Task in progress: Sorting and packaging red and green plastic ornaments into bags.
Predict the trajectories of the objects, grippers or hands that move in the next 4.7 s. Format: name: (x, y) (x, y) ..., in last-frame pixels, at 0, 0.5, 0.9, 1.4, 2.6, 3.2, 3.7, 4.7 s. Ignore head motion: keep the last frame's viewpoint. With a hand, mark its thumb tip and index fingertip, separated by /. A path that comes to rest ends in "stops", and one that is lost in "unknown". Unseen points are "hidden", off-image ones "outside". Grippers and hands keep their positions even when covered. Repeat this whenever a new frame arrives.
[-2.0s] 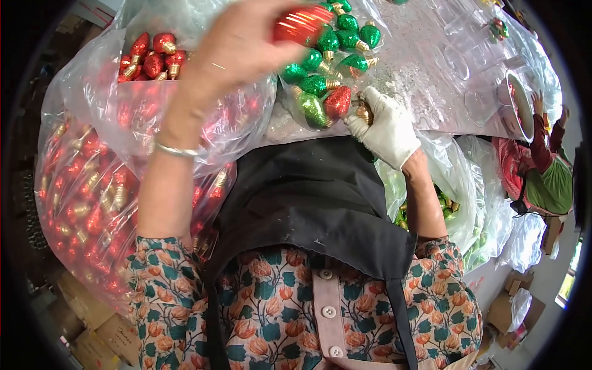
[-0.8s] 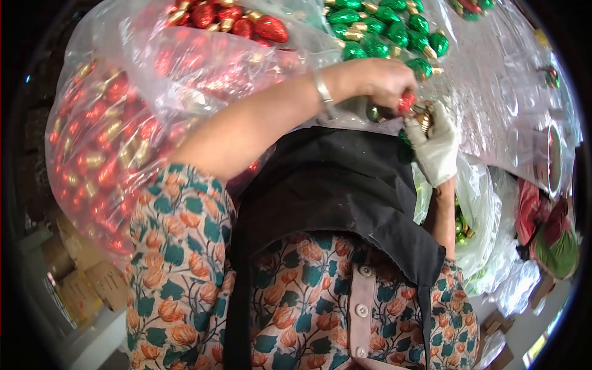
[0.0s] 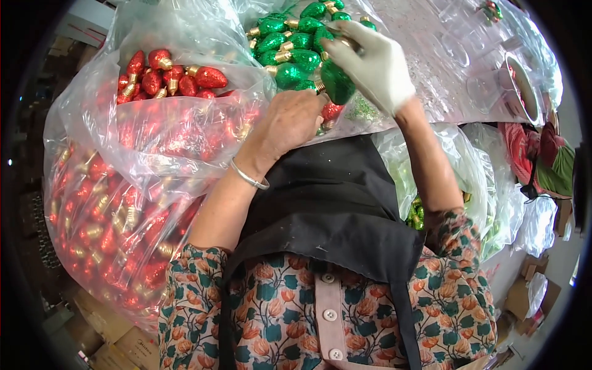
red glitter bulb ornament: (325, 112) (318, 112) (318, 113) (309, 87) (290, 91) (286, 89) (290, 90) (291, 97)
green glitter bulb ornament: (338, 80) (318, 82) (379, 54) (372, 66) (350, 64) stops
green glitter bulb ornament: (351, 63) (351, 63) (351, 63) (351, 63) (314, 20) (301, 92) (297, 117) (299, 117)
left hand: (319, 115)/(322, 103) (315, 111)/(317, 99) (326, 108)/(319, 90) (309, 103)/(296, 83) (291, 94)/(289, 80) (282, 87)/(283, 78) (285, 100)/(277, 91) (297, 119)/(296, 78)
right hand: (336, 41)/(338, 32) (318, 68)/(324, 48) (392, 56)/(401, 54) (368, 65)/(380, 56) (315, 50)/(314, 18) (318, 107)/(298, 83) (314, 100)/(310, 85) (428, 180)/(437, 181)

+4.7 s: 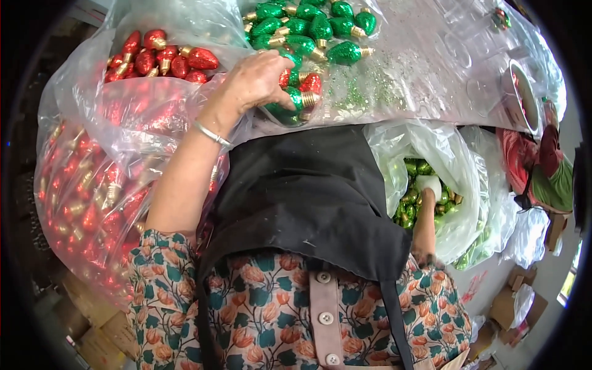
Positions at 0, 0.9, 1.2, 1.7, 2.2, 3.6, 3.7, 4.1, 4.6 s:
red glitter bulb ornament: (284, 79) hidden hidden (294, 68) (274, 69) stops
lime glitter bulb ornament: hidden (296, 53) (297, 63) (317, 68) (305, 65) stops
lime glitter bulb ornament: hidden hidden hidden hidden hidden (306, 85) (318, 86) (339, 65) (354, 63)
red glitter bulb ornament: hidden hidden hidden hidden hidden (219, 1) outside (292, 48) (288, 49)
left hand: (289, 101)/(291, 59) (297, 96)/(287, 58) (297, 92)/(293, 50) (297, 82)/(305, 50) (223, 20)/outside (222, 19)/outside (275, 21)/(268, 1) (296, 61)/(283, 38) (292, 62)/(281, 40)
right hand: (422, 178)/(431, 180) (306, 60)/(314, 30) (322, 71)/(328, 55) (381, 91)/(384, 85) (415, 183)/(424, 190) (306, 108)/(316, 74) (312, 108)/(318, 73) (324, 82)/(329, 54) (354, 67)/(343, 53)

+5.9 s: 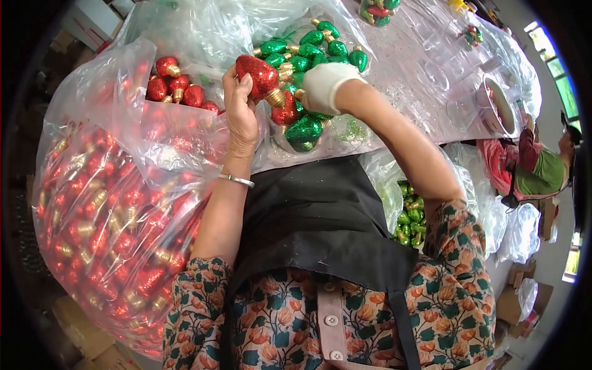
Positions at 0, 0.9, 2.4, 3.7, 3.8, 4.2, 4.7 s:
lime glitter bulb ornament: (319, 111) hidden (365, 97) (295, 76) (294, 76) (268, 98) (276, 96)
red glitter bulb ornament: (258, 77) (296, 77) (321, 119) (308, 123) (310, 123) (291, 129) (311, 112)
left hand: (245, 76)/(248, 61) (306, 87)/(288, 63) (313, 137)/(313, 107) (297, 144)/(301, 126) (296, 143)/(300, 125) (296, 139)/(299, 120) (298, 134)/(303, 112)
right hand: (314, 91)/(321, 91) (309, 91)/(312, 90) (367, 98)/(377, 95) (301, 80)/(311, 67) (301, 88)/(304, 70) (293, 116)/(278, 103) (353, 70)/(346, 48)

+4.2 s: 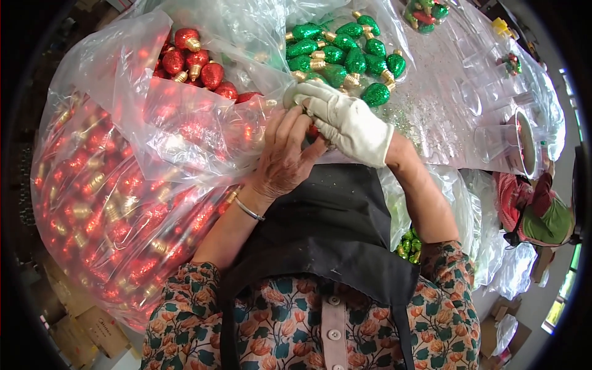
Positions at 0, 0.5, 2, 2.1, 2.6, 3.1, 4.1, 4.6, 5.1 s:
clear plastic tub: (334, 124) (334, 124) (334, 124) (334, 124) (334, 124) (334, 124) (334, 124) (334, 124) (348, 104)
red glitter bulb ornament: (314, 132) (339, 113) (339, 113) (339, 113) (339, 113) (339, 113) (339, 113) (339, 113) (339, 92)
green glitter bulb ornament: hidden hidden (340, 84) (344, 89) (341, 82) (338, 88) (345, 77) (334, 71) (343, 67)
left hand: (317, 142)/(325, 123) (320, 137)/(330, 115) (330, 138)/(334, 109) (331, 139)/(333, 107) (339, 115)/(332, 77) (341, 112)/(315, 58) (341, 107)/(340, 66) (332, 104)/(341, 71) (333, 96)/(341, 66)
right hand: (318, 118)/(304, 101) (391, 78)/(388, 52) (347, 104)/(356, 76) (353, 104)/(356, 80) (347, 99)/(352, 77) (322, 62)/(322, 41) (359, 93)/(362, 81) (354, 79)/(353, 75) (349, 117)/(354, 110)

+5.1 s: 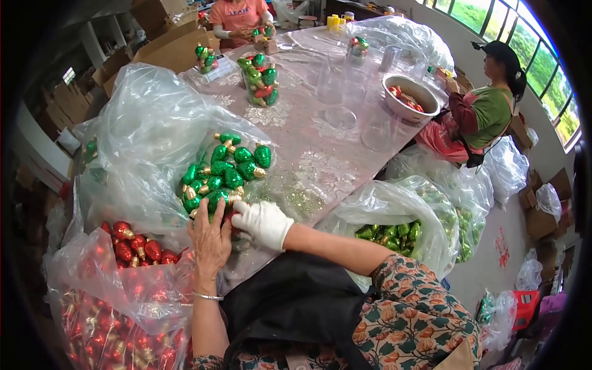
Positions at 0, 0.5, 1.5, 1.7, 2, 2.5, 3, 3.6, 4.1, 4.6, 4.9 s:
clear plastic tub: (233, 227) (302, 153) (266, 94) stops
red glitter bulb ornament: (231, 216) (310, 146) hidden hidden hidden hidden hidden hidden hidden hidden hidden
green glitter bulb ornament: (220, 201) (306, 123) hidden hidden hidden hidden hidden hidden hidden hidden hidden
clear plastic tub: (379, 129) (379, 129) (337, 118) (299, 182) (245, 232) (251, 236) stops
red glitter bulb ornament: hidden hidden hidden hidden (125, 217) (118, 215) (151, 181) (193, 211) (244, 204) (253, 240) (253, 240)
lime glitter bulb ornament: hidden hidden hidden hidden hidden hidden hidden (308, 190) (252, 231) stops
green glitter bulb ornament: hidden hidden hidden hidden hidden hidden hidden hidden (225, 172) (219, 213) (234, 236)
left hand: (229, 222)/(220, 199) (236, 224)/(214, 197) (209, 217)/(199, 208) (126, 211)/(124, 211) (129, 216)/(116, 211) (127, 217)/(113, 206) (160, 180)/(154, 174) (211, 211)/(211, 204) (239, 175)/(223, 162) (240, 210)/(226, 196) (249, 237)/(239, 228)
right hand: (246, 230)/(246, 223) (320, 157)/(319, 147) (331, 104)/(335, 100) (304, 162)/(303, 154) (267, 229)/(264, 227) (373, 221)/(377, 218) (383, 239)/(386, 229) (310, 198)/(315, 175) (267, 212)/(263, 200) (267, 221)/(267, 215) (271, 222)/(273, 218)

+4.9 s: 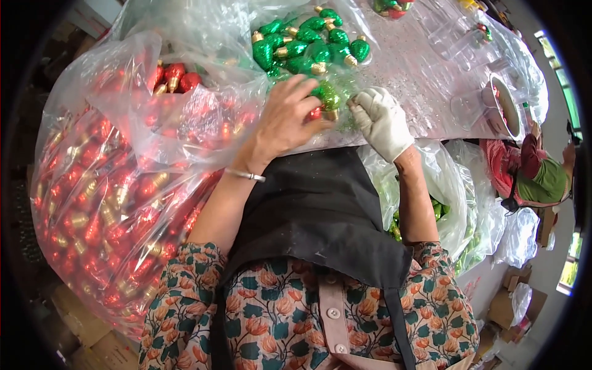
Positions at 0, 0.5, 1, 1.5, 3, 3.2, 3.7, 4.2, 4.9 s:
red glitter bulb ornament: (315, 114) (315, 114) (315, 114) (315, 114) (320, 135) (318, 130) (311, 111) stops
green glitter bulb ornament: (317, 93) (347, 117) (308, 91) hidden hidden (316, 89) stops
left hand: (321, 109)/(315, 94) (312, 121)/(316, 112) (303, 106)/(312, 99) (299, 98)/(306, 91) (312, 103)/(316, 97) (311, 101)/(315, 96) (307, 101)/(311, 94) (277, 86)/(283, 72) (167, 85)/(164, 85)
right hand: (353, 107)/(355, 105) (346, 107)/(348, 107) (319, 98)/(321, 90) (296, 102)/(296, 93) (334, 137)/(318, 132) (338, 133)/(323, 128) (322, 112)/(322, 104) (308, 83)/(311, 80) (396, 202)/(402, 201)

